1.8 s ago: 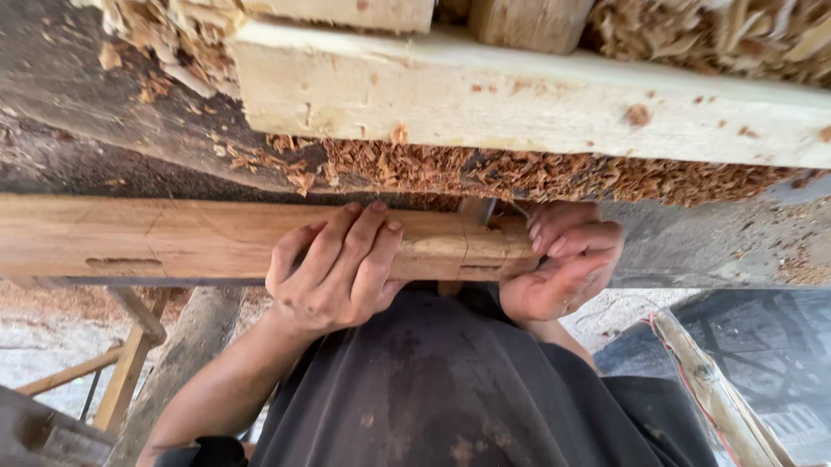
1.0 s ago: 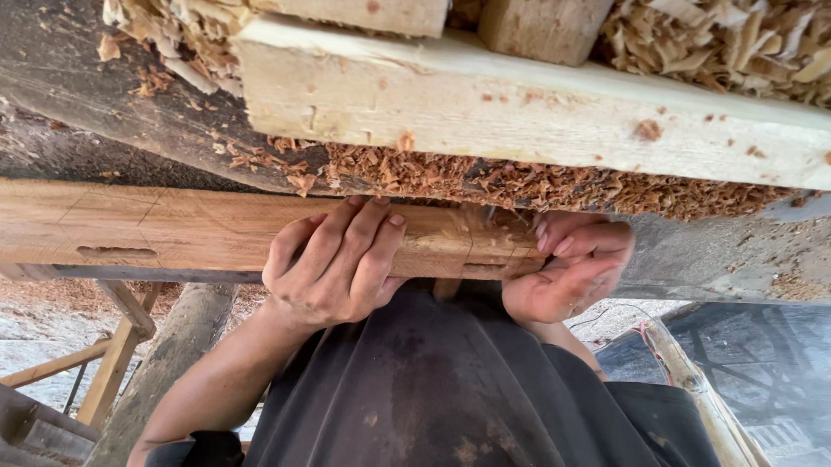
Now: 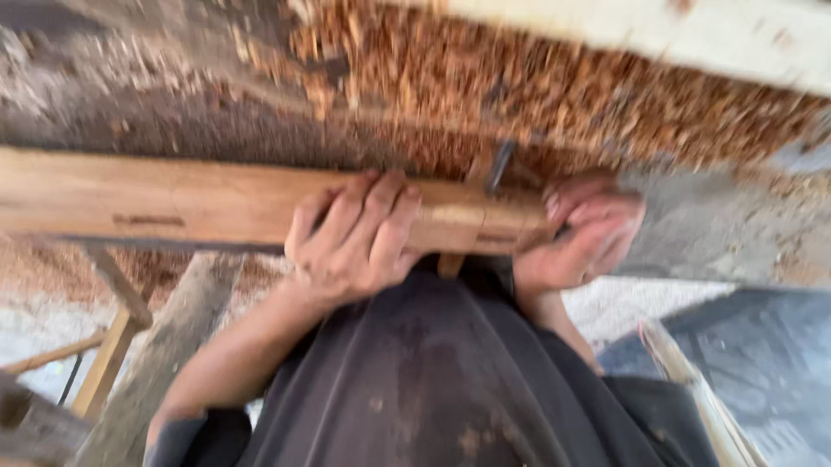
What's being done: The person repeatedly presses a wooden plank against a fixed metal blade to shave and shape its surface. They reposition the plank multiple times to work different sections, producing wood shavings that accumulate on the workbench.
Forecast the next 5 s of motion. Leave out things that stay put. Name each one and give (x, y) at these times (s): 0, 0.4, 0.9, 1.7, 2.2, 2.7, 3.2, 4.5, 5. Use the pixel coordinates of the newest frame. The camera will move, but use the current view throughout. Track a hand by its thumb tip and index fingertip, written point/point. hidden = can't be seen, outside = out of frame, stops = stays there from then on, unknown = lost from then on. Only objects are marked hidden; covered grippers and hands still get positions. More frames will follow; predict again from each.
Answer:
long wooden plank with mortise slots: (249, 206) (253, 202) (256, 202) (253, 170) (243, 191) (254, 209) (242, 187) (232, 188) (219, 179)
left hand: (419, 220)/(410, 182) (421, 219)/(411, 180) (425, 218)/(414, 178) (426, 195)/(415, 147) (410, 209)/(395, 175) (406, 201)/(393, 171) (416, 208)/(387, 166) (405, 213)/(386, 163) (392, 206)/(367, 163)
right hand: (629, 224)/(583, 207) (633, 226)/(589, 214) (642, 221)/(599, 206) (648, 202)/(603, 188) (608, 197)/(569, 201) (605, 201)/(567, 201) (600, 198)/(564, 195) (618, 194)/(579, 191) (591, 196)/(558, 191)

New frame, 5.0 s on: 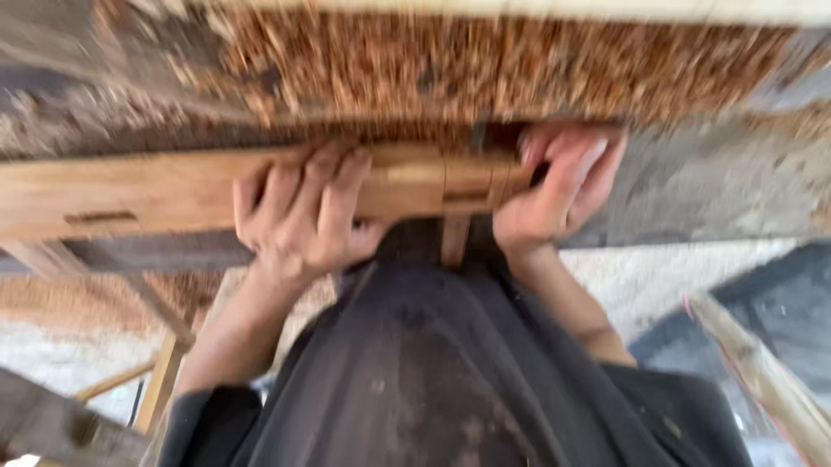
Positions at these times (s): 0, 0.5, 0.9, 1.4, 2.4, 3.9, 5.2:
long wooden plank with mortise slots: (210, 189) (200, 192) (243, 189) (203, 196) (336, 236) (383, 210) (384, 193)
left hand: (389, 197)/(357, 156) (373, 199)/(357, 160) (408, 184)/(391, 144) (391, 195)/(356, 158) (311, 243)/(225, 245) (331, 208)/(337, 172) (328, 191)/(334, 154)
right hand: (596, 154)/(561, 156) (582, 171)/(555, 170) (629, 150)/(595, 151) (590, 153)/(558, 148) outside (545, 198)/(547, 180) (550, 182)/(554, 159)

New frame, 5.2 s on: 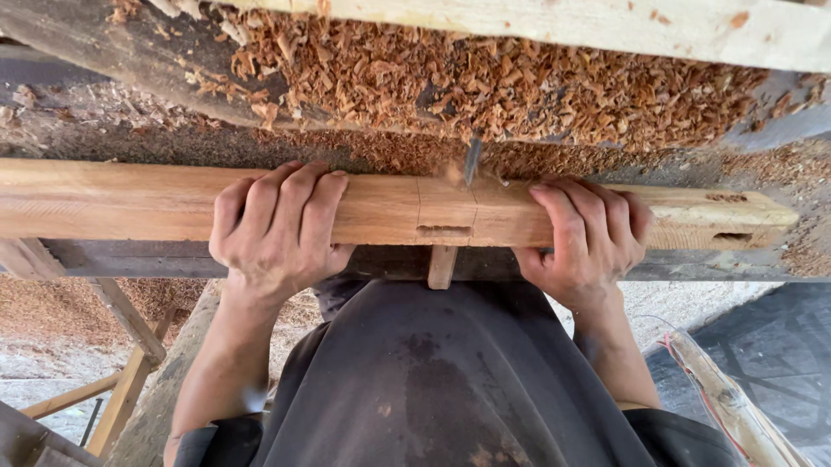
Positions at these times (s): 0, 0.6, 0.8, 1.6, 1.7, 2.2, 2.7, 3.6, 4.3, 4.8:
long wooden plank with mortise slots: (377, 209) (371, 212) (378, 221) (384, 221) (383, 221) (384, 212) (384, 198) (391, 223) (394, 212) (395, 211)
left hand: (321, 203)/(330, 168) (339, 214)/(336, 170) (349, 231)/(345, 187) (335, 210)/(343, 183) (337, 206)/(343, 181) (332, 196)/(341, 172) (362, 204)/(335, 167) (343, 214)/(351, 185) (344, 198)/(352, 171) (347, 209)/(352, 171)
right hand: (538, 210)/(542, 187) (524, 217)/(539, 188) (525, 230)/(538, 202) (539, 218)/(545, 203) (541, 218)/(544, 202) (543, 212)/(546, 195) (540, 207)/(552, 181) (546, 220)/(550, 205) (554, 216)/(560, 193) (542, 214)/(559, 189)

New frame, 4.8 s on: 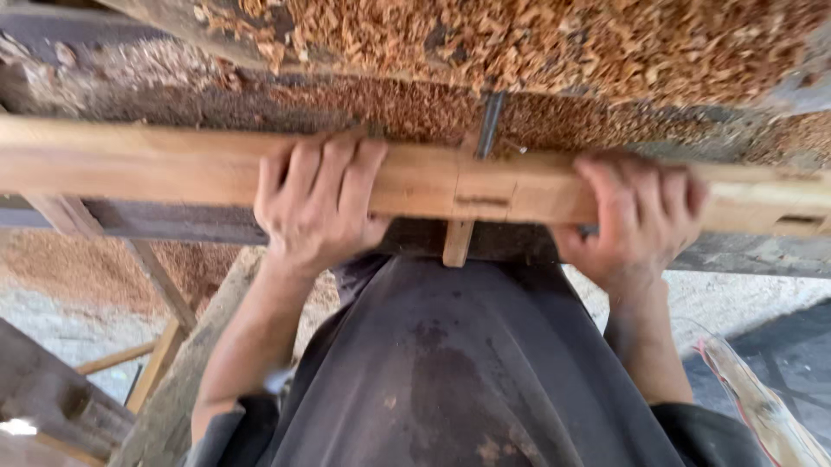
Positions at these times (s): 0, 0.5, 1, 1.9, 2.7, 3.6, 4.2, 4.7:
long wooden plank with mortise slots: (413, 180) (422, 199) (416, 183) (425, 198) (426, 178) (436, 199) (438, 194) (438, 182)
left hand: (365, 176)/(371, 136) (372, 193)/(381, 156) (362, 172)/(370, 141) (376, 189)/(381, 160) (373, 162)/(378, 129) (385, 191)/(394, 156) (385, 173)/(396, 148) (386, 155)/(395, 128)
right hand: (567, 190)/(587, 163) (588, 194)/(589, 179) (575, 194)/(593, 169) (584, 208)/(595, 182) (583, 187)/(610, 150) (593, 202)/(604, 181) (599, 195)/(611, 176) (597, 183)/(615, 164)

